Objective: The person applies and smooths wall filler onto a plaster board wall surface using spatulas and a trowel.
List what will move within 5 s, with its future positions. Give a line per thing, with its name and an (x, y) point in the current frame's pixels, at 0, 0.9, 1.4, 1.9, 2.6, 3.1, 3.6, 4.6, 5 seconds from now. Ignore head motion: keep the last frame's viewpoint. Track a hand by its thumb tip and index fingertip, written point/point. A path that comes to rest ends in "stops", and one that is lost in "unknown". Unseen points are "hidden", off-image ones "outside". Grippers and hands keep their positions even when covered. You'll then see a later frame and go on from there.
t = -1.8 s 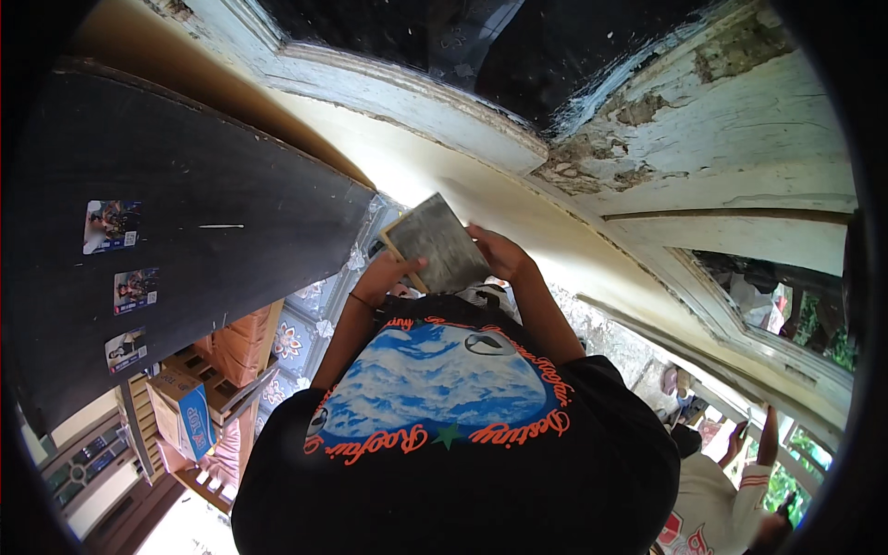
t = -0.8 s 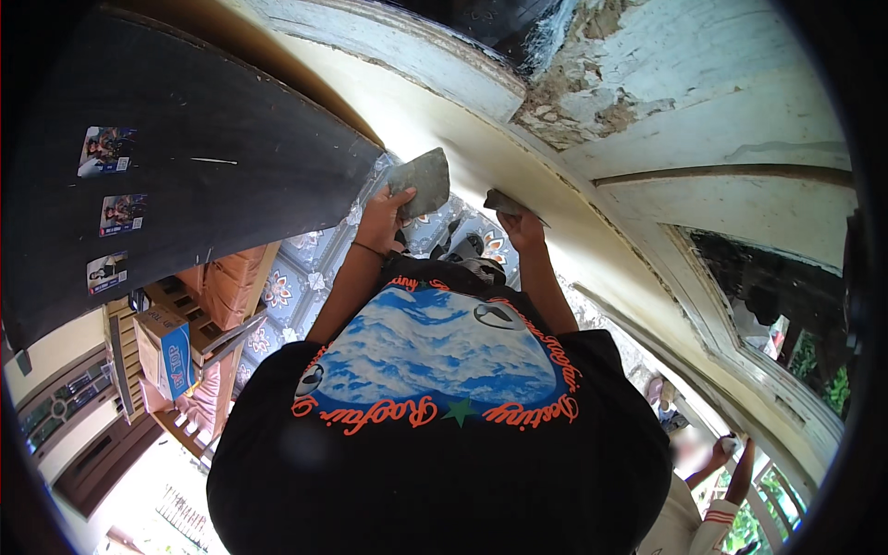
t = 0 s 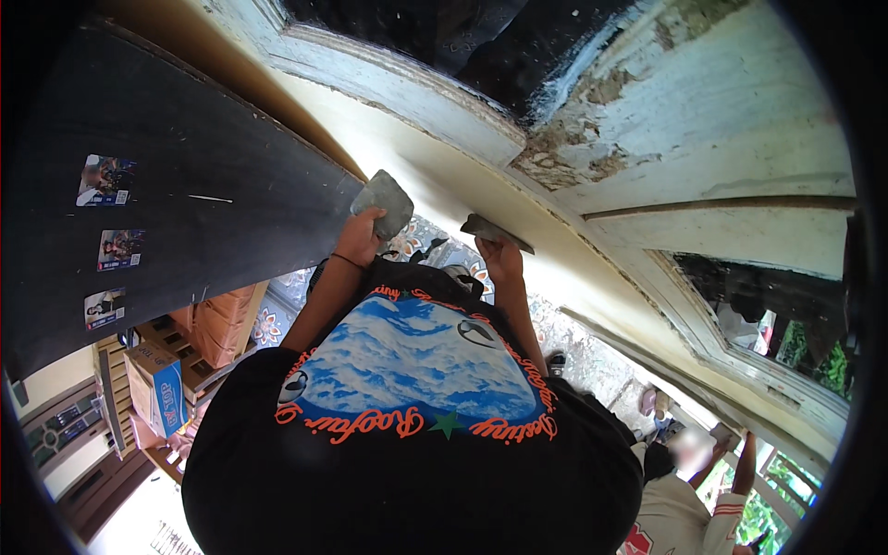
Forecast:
large rectangular grey scraper blade: (495, 232) (484, 221) (492, 224) (463, 210) (504, 244) (551, 239) (509, 228) (526, 227) (502, 222)
small rounded grey scraper blade: (383, 204) (365, 179) (371, 177) (370, 183) (369, 179) (394, 185) (384, 194) (382, 177) (358, 195)
left hand: (387, 205)/(393, 196) (365, 182)/(375, 173) (367, 181)/(378, 175) (365, 188)/(376, 181) (368, 183)/(377, 178) (391, 189)/(397, 183) (383, 198)/(389, 193) (377, 179)/(384, 179) (353, 198)/(360, 194)
right hand: (509, 227)/(501, 218) (495, 211)/(486, 198) (490, 215)/(483, 201) (468, 207)/(466, 193) (509, 228)/(503, 221) (562, 243)/(556, 224) (516, 224)/(512, 207) (541, 230)/(535, 212) (507, 218)/(500, 206)

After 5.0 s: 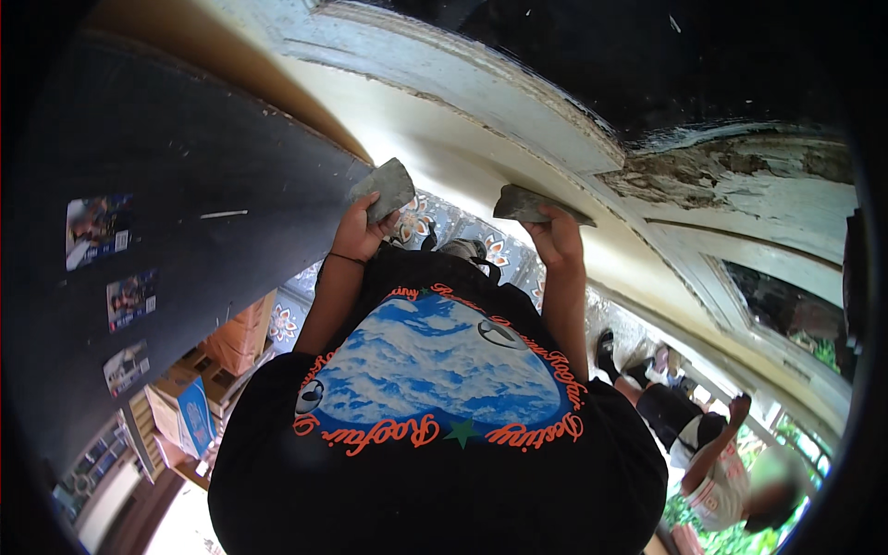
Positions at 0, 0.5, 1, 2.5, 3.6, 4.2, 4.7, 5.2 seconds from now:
large rectangular grey scraper blade: (538, 207) (522, 210) (572, 209) (441, 159) (390, 165) (422, 185) (414, 200) (405, 211)
small rounded grey scraper blade: (383, 190) (392, 224) (428, 180) (329, 188) (346, 176) (395, 194) (507, 240) (520, 216)
left hand: (379, 195)/(384, 189) (389, 230)/(394, 224) (423, 181)/(427, 176) (322, 191)/(330, 184) (337, 181)/(354, 178) (404, 201)/(406, 203) (423, 223)/(423, 211) (407, 233)/(365, 201)
right hand: (545, 204)/(534, 191) (528, 204)/(520, 190) (579, 212)/(569, 199) (434, 146)/(425, 143) (378, 194)/(372, 199) (417, 202)/(435, 188) (518, 235)/(509, 230) (534, 211)/(526, 204)

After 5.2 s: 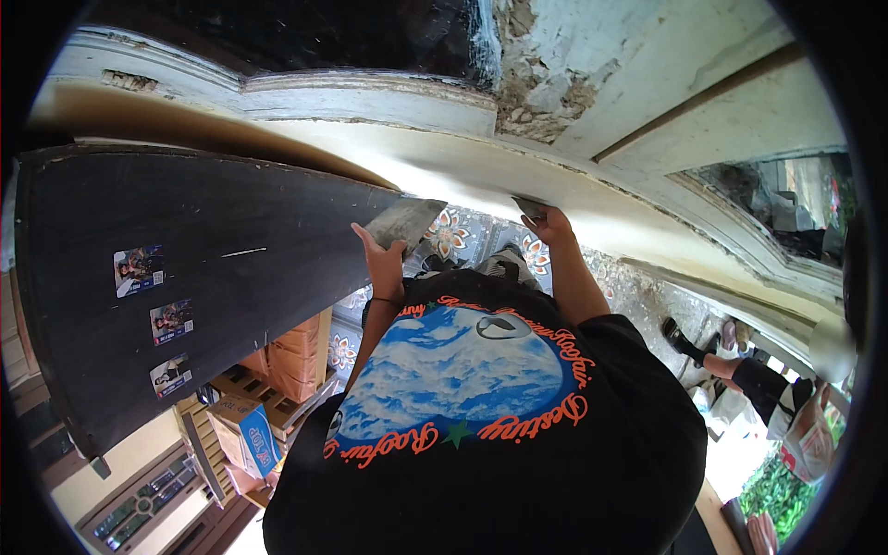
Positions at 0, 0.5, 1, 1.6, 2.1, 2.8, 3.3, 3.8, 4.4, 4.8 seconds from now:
large rectangular grey scraper blade: (402, 225) (422, 208) (409, 213) (422, 210) (422, 206) (404, 201) (379, 197) (363, 203) (393, 207) (367, 210)
small rounded grey scraper blade: (531, 208) (537, 210) (529, 205) (532, 203) (529, 206) (523, 200) (520, 201) (509, 201) (521, 206) (514, 200)
left hand: (406, 244)/(366, 224) (409, 237)/(406, 219) (396, 244)/(395, 225) (400, 231)/(401, 218) (402, 225)/(405, 215) (385, 213)/(391, 204) (371, 220)/(378, 203) (358, 227)/(367, 207) (376, 224)/(382, 213) (362, 229)/(371, 213)
right hand: (544, 200)/(536, 196) (547, 194)/(537, 186) (536, 196)/(532, 185) (544, 195)/(537, 188) (539, 191)/(531, 183) (533, 193)/(526, 179) (527, 192)/(523, 175) (516, 192)/(511, 179) (528, 198)/(520, 189) (521, 194)/(514, 183)

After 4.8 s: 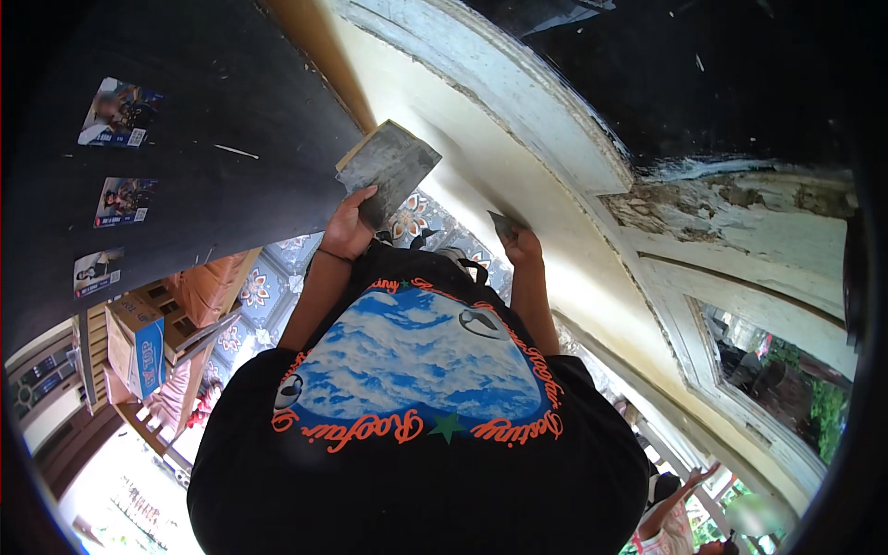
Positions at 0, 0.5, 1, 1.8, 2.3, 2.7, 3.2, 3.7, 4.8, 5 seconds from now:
large rectangular grey scraper blade: (387, 171) (382, 164) (373, 157) (358, 157) (359, 165) (393, 174) (441, 211) (456, 228) (500, 231) (497, 229)
small rounded grey scraper blade: (506, 225) (500, 216) (492, 206) (461, 173) (420, 143) (384, 180) (416, 223) (427, 248) (413, 242) (414, 239)
left hand: (374, 188)/(387, 176) (367, 180)/(382, 169) (356, 171)/(371, 160) (341, 165)/(350, 155) (342, 173)/(351, 164) (377, 186)/(387, 174) (411, 220)/(407, 209) (424, 233)/(417, 217) (402, 222)/(403, 214) (405, 219)/(406, 210)
right hand: (517, 223)/(514, 211) (508, 215)/(506, 203) (501, 204)/(496, 197) (469, 169)/(462, 164) (428, 145)/(426, 144) (388, 192)/(397, 201) (470, 203)/(454, 209) (469, 226)/(456, 225) (519, 228)/(515, 218) (521, 229)/(517, 215)

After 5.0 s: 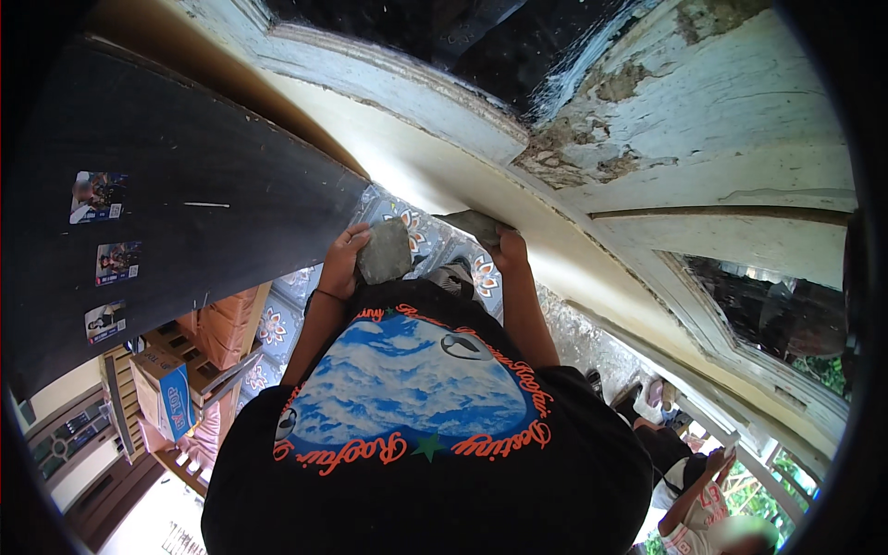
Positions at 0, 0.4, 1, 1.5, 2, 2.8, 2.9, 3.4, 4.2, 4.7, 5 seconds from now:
large rectangular grey scraper blade: (476, 226) (473, 223) (460, 215) (448, 212) (437, 204) (420, 193) (413, 184) (394, 179) (478, 252) (507, 239) (494, 227)
small rounded grey scraper blade: (384, 251) (385, 240) (363, 230) (358, 227) (348, 214) (324, 191) (325, 189) (309, 186) (343, 196) (388, 202) (384, 209)
left hand: (371, 234)/(373, 224) (369, 227)/(379, 218) (347, 217)/(365, 212) (342, 213)/(361, 206) (331, 204)/(348, 197) (310, 184)/(325, 178) (311, 183)/(326, 176) (295, 179)/(311, 172) (329, 192)/(343, 187) (373, 195)/(389, 191) (371, 201)/(387, 195)
right hand: (500, 222)/(494, 208) (493, 217)/(488, 205) (478, 206)/(472, 194) (472, 206)/(468, 196) (462, 196)/(460, 190) (439, 179)/(436, 174) (433, 174)/(429, 170) (410, 166)/(407, 164) (494, 255)/(490, 251) (528, 238)/(523, 234) (504, 223)/(500, 215)

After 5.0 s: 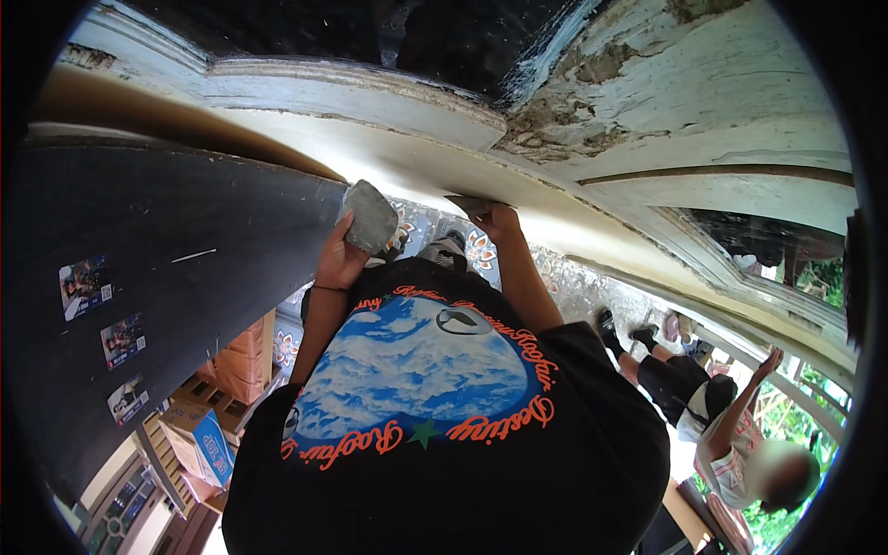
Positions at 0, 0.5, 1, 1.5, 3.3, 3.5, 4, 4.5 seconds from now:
large rectangular grey scraper blade: (479, 205) (451, 196) (433, 194) (409, 180) (324, 217) (349, 215) (386, 225) (378, 214)
small rounded grey scraper blade: (368, 218) (351, 212) (332, 219) (299, 225) (358, 224) (411, 210) (507, 207) (502, 204)
left hand: (353, 214)/(366, 203) (340, 213)/(348, 203) (321, 223)/(331, 215) (289, 230)/(298, 223) (350, 219)/(355, 225) (373, 220)/(378, 222) (393, 222)/(399, 220) (383, 213)/(390, 210)
right hand: (489, 199)/(482, 191) (468, 196)/(465, 180) (447, 188)/(446, 178) (418, 173)/(413, 165) (366, 220)/(376, 220) (424, 202)/(422, 205) (527, 197)/(520, 185) (521, 199)/(517, 181)

